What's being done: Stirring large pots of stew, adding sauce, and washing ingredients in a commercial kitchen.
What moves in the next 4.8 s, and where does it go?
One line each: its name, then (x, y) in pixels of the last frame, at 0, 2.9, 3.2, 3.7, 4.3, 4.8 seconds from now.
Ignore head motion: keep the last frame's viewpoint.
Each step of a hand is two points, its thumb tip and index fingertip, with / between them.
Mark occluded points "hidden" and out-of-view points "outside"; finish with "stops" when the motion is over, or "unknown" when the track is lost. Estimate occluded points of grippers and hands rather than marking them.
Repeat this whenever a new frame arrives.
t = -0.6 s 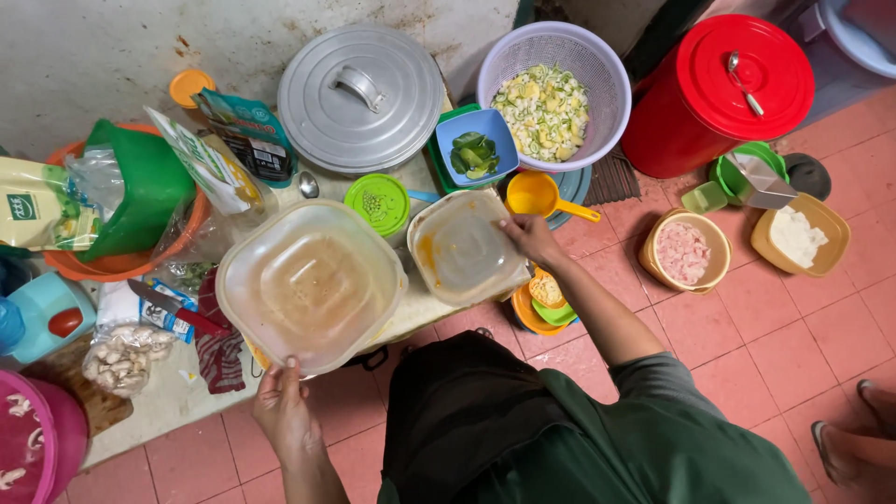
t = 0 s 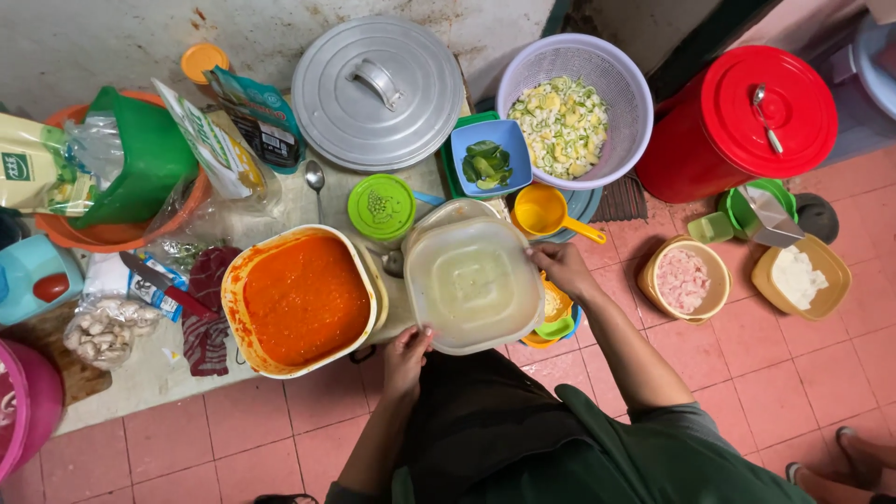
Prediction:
white square tub of orange chili paste: (300, 301) outside outside outside outside outside
left hand: (428, 330)/(431, 328) outside outside outside outside outside
right hand: (529, 250)/(524, 254) outside outside outside outside outside

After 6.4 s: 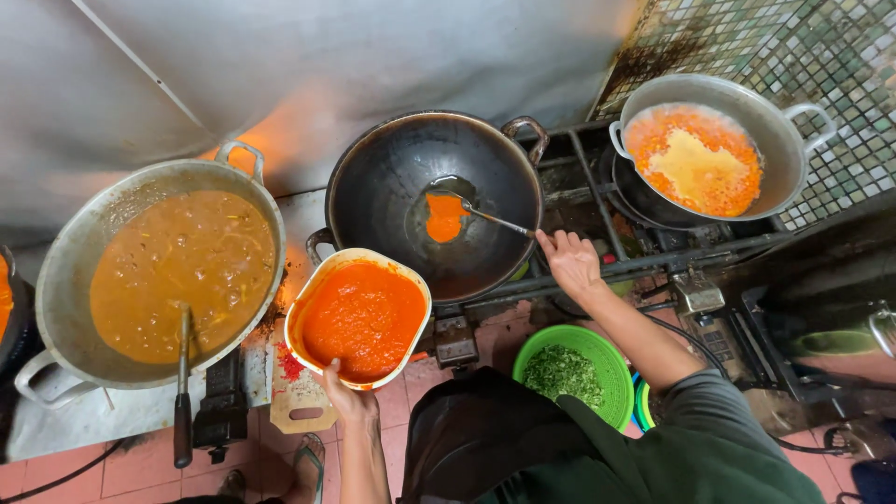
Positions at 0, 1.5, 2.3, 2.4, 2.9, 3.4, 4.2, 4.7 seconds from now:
white square tub of orange chili paste: (358, 318) (377, 286) (366, 301) (368, 296) (377, 286) (386, 281) (378, 288) (371, 290)
long metal spatula with brown handle: (497, 221) (473, 247) (490, 217) (498, 225) (470, 261) (466, 285) (515, 202) (497, 204)
left hand: (337, 362)/(311, 343) (356, 320)/(326, 303) (348, 336)/(317, 315) (348, 333)/(318, 313) (352, 320)/(327, 302) (356, 312)/(326, 301) (356, 317)/(330, 299) (349, 323)/(322, 305)
right hand: (553, 254)/(539, 233) (562, 261)/(553, 241) (558, 254)/(543, 230) (557, 265)/(545, 237) (563, 250)/(546, 238) (540, 266)/(530, 254) (589, 217)/(589, 204) (569, 244)/(553, 224)

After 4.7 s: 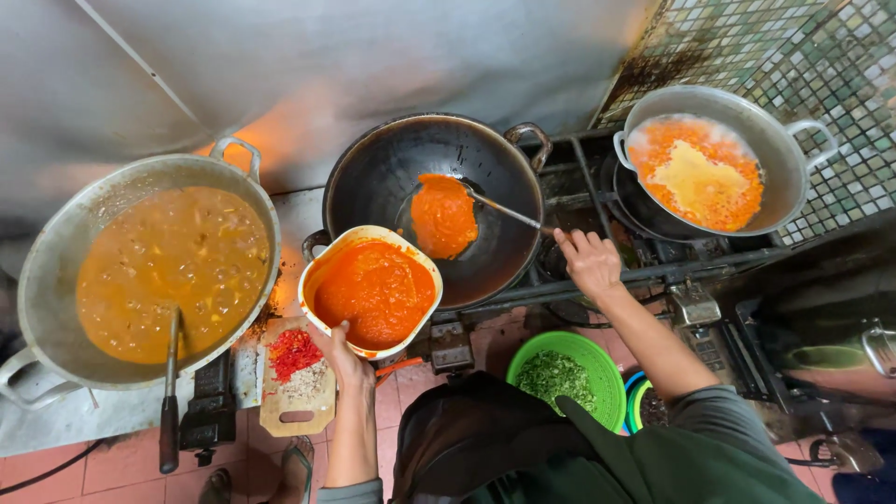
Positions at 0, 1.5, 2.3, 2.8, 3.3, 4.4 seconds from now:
long metal spatula with brown handle: (501, 209) (464, 250) (510, 210) (454, 267) (451, 276) (520, 212)
right hand: (573, 251)/(557, 230) (558, 266)/(548, 250) (576, 247)/(576, 232) (535, 282)/(523, 267) (533, 284)/(529, 268) (589, 254)/(587, 240)

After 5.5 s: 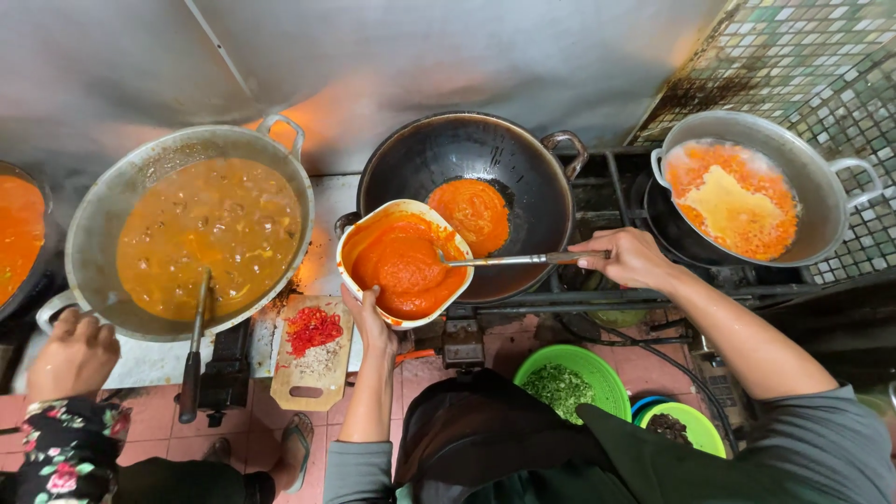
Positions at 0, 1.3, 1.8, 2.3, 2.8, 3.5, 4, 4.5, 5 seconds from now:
white square tub of orange chili paste: (405, 263) (390, 270) (407, 265) (405, 260) (400, 264) (380, 269) (391, 264) (382, 264) (338, 319)
long metal spatula with brown handle: (497, 260) (548, 203) (486, 276) (493, 265) (541, 213) (541, 211) (477, 262) (481, 253) (527, 231)
left hand: (376, 290)/(353, 271) (366, 298)/(340, 275) (384, 291)/(346, 279) (378, 287)/(347, 272) (377, 289)/(346, 275) (358, 302)/(327, 282) (370, 297)/(332, 287) (360, 294)/(329, 278) (323, 365)/(306, 347)
right hand: (581, 264)/(571, 250) (622, 250)/(621, 235) (560, 296)/(552, 281) (578, 282)/(571, 265) (617, 246)/(615, 230) (609, 256)/(606, 241) (557, 284)/(545, 265) (588, 273)/(576, 259) (572, 258)/(566, 241)

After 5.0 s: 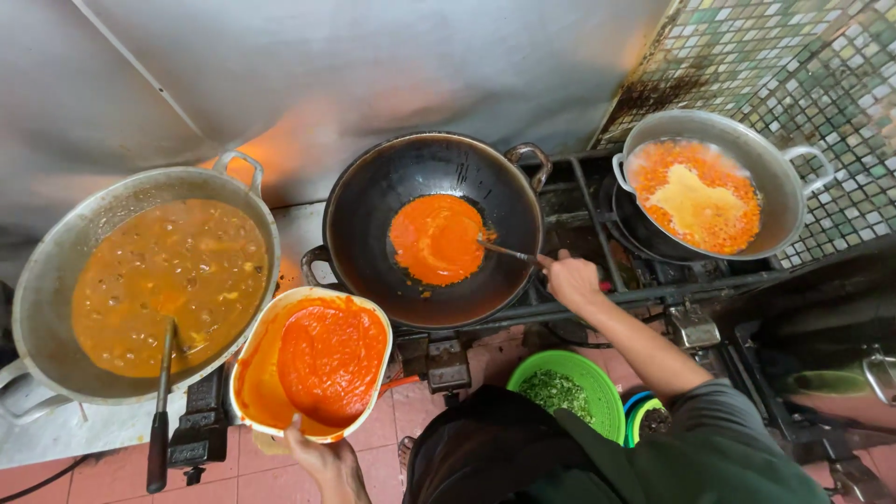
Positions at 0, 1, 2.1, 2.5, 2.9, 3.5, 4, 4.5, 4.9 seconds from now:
white square tub of orange chili paste: (311, 364) (255, 415) (255, 425) (252, 430) (255, 419) (263, 421) (289, 403) (322, 348) (351, 330)
long metal spatula with brown handle: (498, 249) (474, 254) (444, 268) (503, 249) (458, 278) (482, 264) (482, 263) (522, 256) (445, 331)
left hand: (298, 416)/(280, 397) (230, 478)/(227, 446) (270, 479)/(236, 484) (229, 486)/(228, 455) (233, 481)/(233, 453) (241, 487)/(244, 456) (265, 461)/(263, 433) (297, 388)/(262, 359) (311, 360)/(294, 329)
right hand: (546, 273)/(538, 256) (505, 270)/(508, 271) (484, 268)/(495, 261) (543, 247)/(546, 246) (503, 288)/(504, 283) (521, 280)/(521, 280) (531, 286)/(521, 268) (591, 306)/(590, 284) (552, 329)/(531, 318)

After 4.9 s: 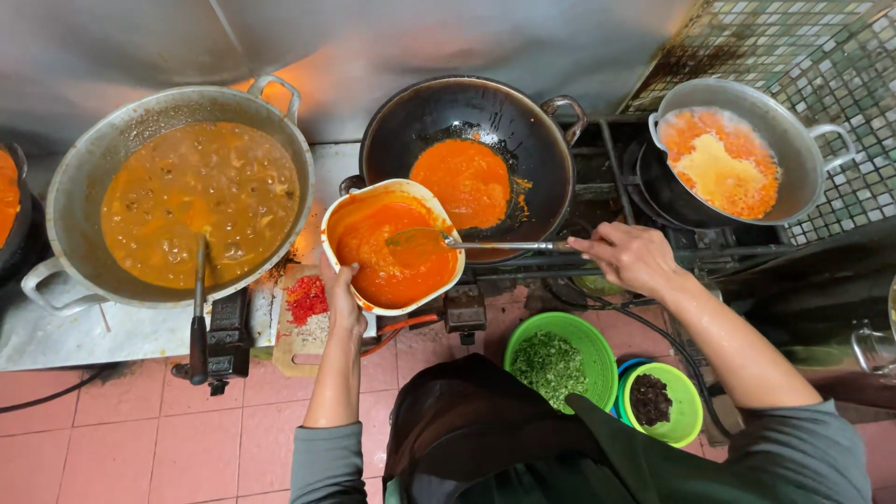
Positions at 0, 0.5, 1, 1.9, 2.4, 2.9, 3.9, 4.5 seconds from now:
white square tub of orange chili paste: (392, 246) (394, 248) (381, 248) (291, 341) (233, 415) outside outside outside
long metal spatula with brown handle: (493, 245) (479, 257) (544, 182) (530, 197) (481, 221) (473, 245) hidden hidden
left hand: (356, 268)/(336, 241) (358, 270)/(338, 245) (351, 275)/(327, 249) (266, 395)/(264, 369) (215, 486)/(213, 456) outside outside outside
right hand: (592, 253)/(574, 241) (573, 254)/(556, 239) (617, 209)/(608, 195) (567, 214)/(565, 215) (517, 242)/(521, 242) (350, 367)/(327, 358) outside outside

